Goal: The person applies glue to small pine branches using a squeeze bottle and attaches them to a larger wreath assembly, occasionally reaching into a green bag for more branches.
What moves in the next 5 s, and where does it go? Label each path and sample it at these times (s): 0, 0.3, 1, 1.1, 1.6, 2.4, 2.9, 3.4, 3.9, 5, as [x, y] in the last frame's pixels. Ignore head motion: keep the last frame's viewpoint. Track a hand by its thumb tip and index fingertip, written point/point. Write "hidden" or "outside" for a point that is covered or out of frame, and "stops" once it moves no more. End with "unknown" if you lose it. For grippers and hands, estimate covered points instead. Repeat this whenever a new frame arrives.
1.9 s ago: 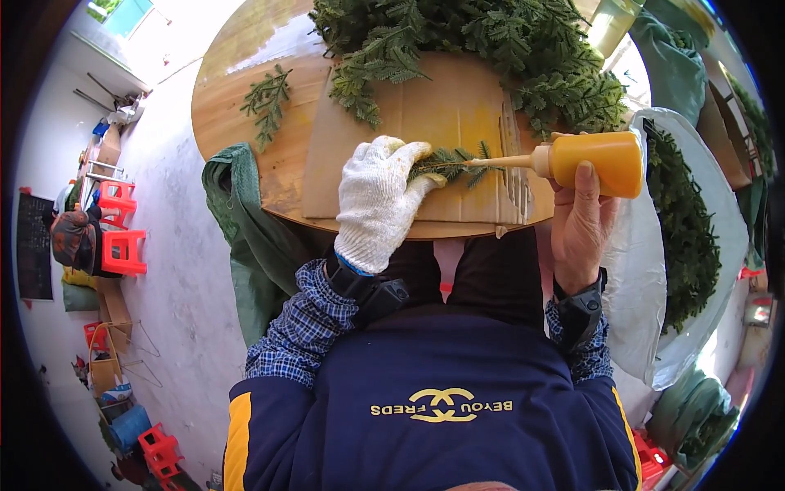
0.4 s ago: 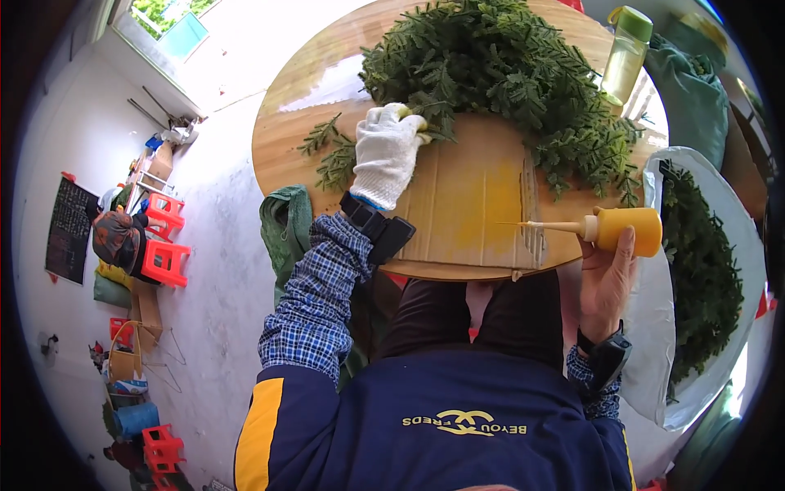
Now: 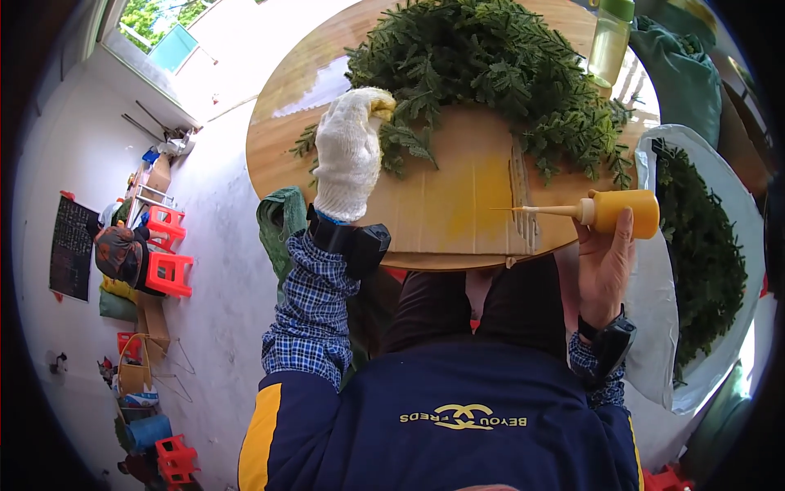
yellow glue squeeze bottle: [617, 212] [616, 214] [608, 210] [590, 207] [552, 199] [551, 199] [554, 198] [556, 196] [605, 209] [581, 214]
small pine sprig: [408, 139] [423, 139] [473, 199] [474, 200] [466, 202] [459, 194] [462, 202] [471, 201] stops
left hand: [386, 123]/[387, 101] [410, 141]/[424, 121] [463, 189]/[473, 177] [467, 188]/[475, 174] [445, 204]/[449, 176] [439, 201]/[435, 181] [449, 214]/[438, 189] [449, 215]/[438, 193] [450, 217]/[440, 193] [449, 222]/[442, 194]
right hand: [629, 214]/[620, 192] [630, 215]/[619, 193] [629, 214]/[603, 189] [616, 209]/[587, 184] [576, 196]/[544, 182] [574, 195]/[542, 181] [575, 193]/[544, 178] [577, 191]/[547, 176] [619, 209]/[601, 185] [576, 217]/[583, 179]

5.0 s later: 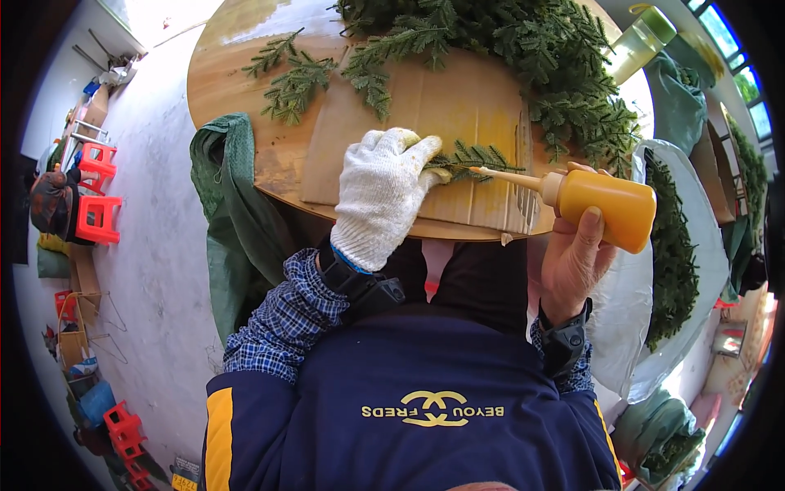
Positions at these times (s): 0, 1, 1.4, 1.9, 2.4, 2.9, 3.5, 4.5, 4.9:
yellow glue squeeze bottle: [599, 206] [598, 204] [611, 207] [616, 202] [619, 200] [627, 207] [607, 199] [614, 213] [618, 212]
small pine sprig: [473, 162] [475, 160] [470, 159] [470, 155] [468, 159] [466, 164] [285, 75] stops
small pine sprig: [367, 81] [367, 81] [367, 81] [367, 81] [367, 81] [367, 81] [367, 81] [366, 48] [463, 165]
right hand: [598, 210]/[604, 170] [589, 209]/[607, 168] [608, 212]/[617, 175] [619, 206]/[622, 182] [621, 200]/[625, 182] [632, 209]/[624, 184] [618, 202]/[610, 181] [625, 215]/[615, 193] [632, 213]/[619, 189]

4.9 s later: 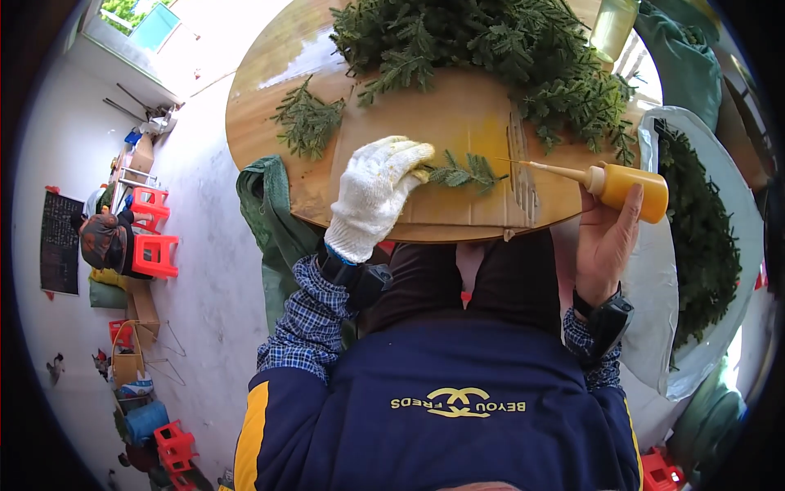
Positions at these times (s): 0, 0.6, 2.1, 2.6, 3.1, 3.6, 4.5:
yellow glue squeeze bottle: [627, 191] [610, 187] [597, 197] [606, 200] [576, 187] [597, 198] [624, 215]
left hand: [412, 173]/[427, 152] [440, 193]/[434, 162] [441, 193]/[433, 168] [436, 192]/[429, 167] stops
right hand: [640, 189]/[625, 169] [620, 186]/[610, 162] [594, 201]/[601, 175] [606, 202]/[610, 177] [564, 195]/[580, 166] [588, 202]/[599, 175] [621, 216]/[626, 195]

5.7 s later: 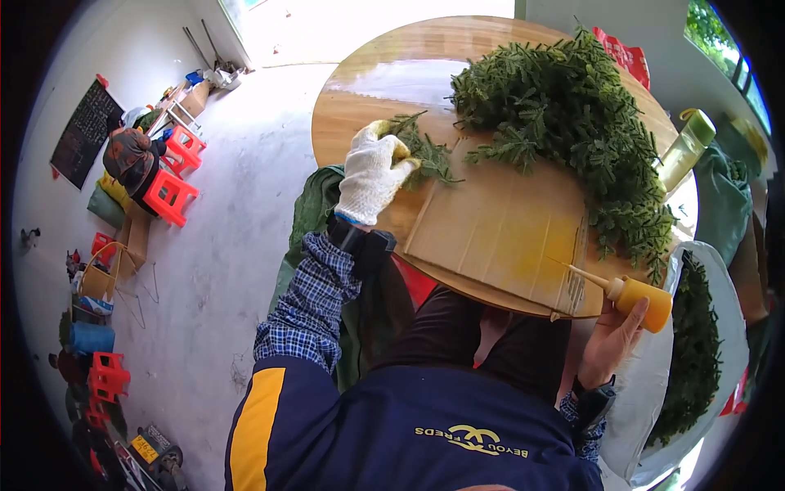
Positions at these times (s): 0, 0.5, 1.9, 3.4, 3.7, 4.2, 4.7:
yellow glue squeeze bottle: [639, 301] [629, 296] [632, 297] [658, 264] [660, 265] [661, 264] [662, 271]
small pine sprig: [406, 124] [406, 124] [413, 116] [286, 280] hidden hidden hidden
small pine sprig: [423, 149] [423, 149] [430, 139] [288, 284] hidden hidden hidden
small pine sprig: [417, 147] [417, 147] [427, 145] [290, 287] hidden hidden hidden
small pine sprig: [432, 164] [426, 164] [430, 160] [295, 290] hidden hidden hidden
left hand: [407, 165]/[399, 143] [403, 162]/[402, 119] [415, 160]/[421, 145] [294, 301]/[282, 284] [308, 309]/[297, 298] [335, 355]/[333, 349] [305, 334]/[303, 323]
right hand: [645, 304]/[641, 284] [635, 300]/[629, 280] [639, 304]/[632, 282] [670, 260]/[652, 250] [672, 260]/[653, 250] [673, 257]/[657, 248] [673, 269]/[656, 253]

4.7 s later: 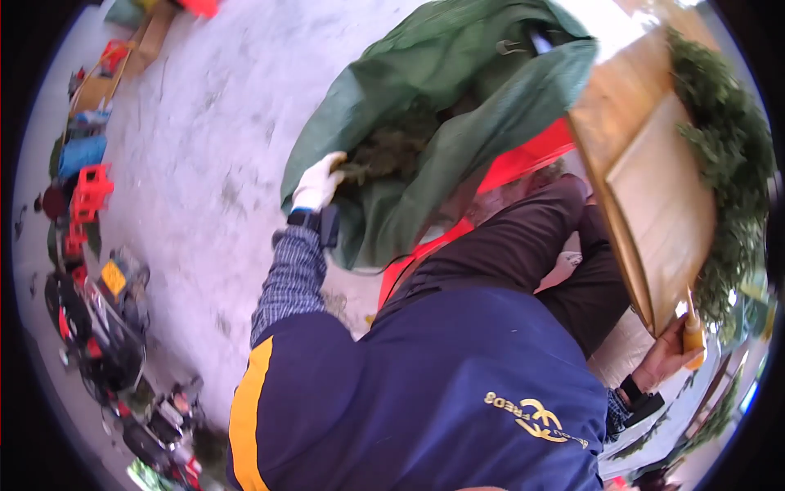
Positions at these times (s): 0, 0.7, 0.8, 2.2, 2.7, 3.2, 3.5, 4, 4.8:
yellow glue squeeze bottle: [693, 338] [672, 336] [673, 335] [680, 343] [690, 343] [690, 329] [693, 326] [701, 318] [700, 321]
small pine sprig: hidden [730, 185] [730, 185] [730, 185] [699, 267] [688, 250] stops
right hand: [700, 347]/[698, 319] [674, 348]/[680, 324] [673, 348]/[680, 322] [684, 356]/[688, 328] [694, 353]/[697, 331] [696, 337]/[698, 320] [698, 333]/[699, 315] [704, 323]/[707, 308] [700, 325]/[706, 311]

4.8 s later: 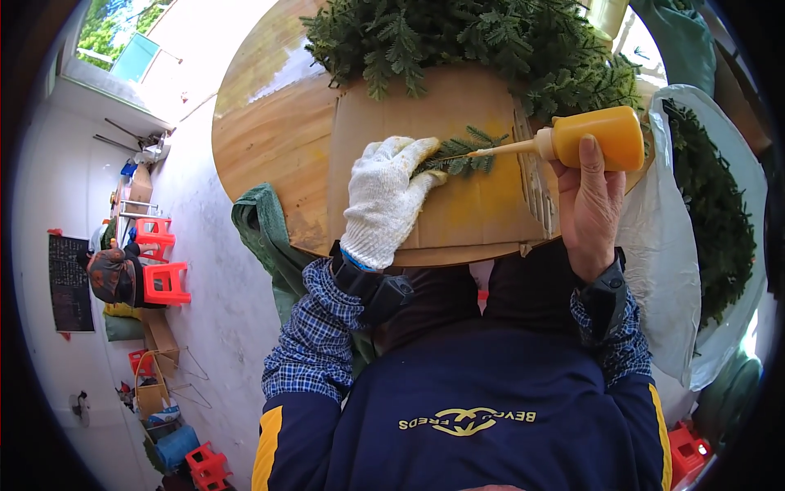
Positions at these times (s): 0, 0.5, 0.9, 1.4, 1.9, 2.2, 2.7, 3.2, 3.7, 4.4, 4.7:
yellow glue squeeze bottle: [591, 140] [616, 147] [631, 142] [616, 167] [604, 165] [604, 165] [618, 165] [618, 165] [572, 134] [551, 135] [573, 136]
small pine sprig: [464, 152] [469, 152] [462, 148] [321, 123] [310, 132] stops
small pine sprig: hidden hidden hidden hidden hidden [379, 59] [443, 152] [442, 146] [468, 150] [457, 152] [452, 151]
left hand: [440, 178]/[431, 146] [433, 177]/[429, 147] [429, 172]/[426, 143] [310, 148]/[297, 128] [411, 77]/[380, 55] [390, 70]/[368, 57] [402, 149]/[416, 131] [399, 149]/[397, 127] [446, 176]/[456, 153] [442, 171]/[425, 144] [445, 170]/[429, 141]
right hand: [592, 145]/[587, 121] [617, 148]/[614, 127] [634, 141]/[630, 124] [628, 167]/[614, 149] [616, 166]/[603, 148] [615, 167]/[599, 149] [629, 164]/[607, 144] [633, 166]/[610, 144] [607, 134]/[565, 113] [575, 128]/[538, 114] [595, 132]/[563, 116]

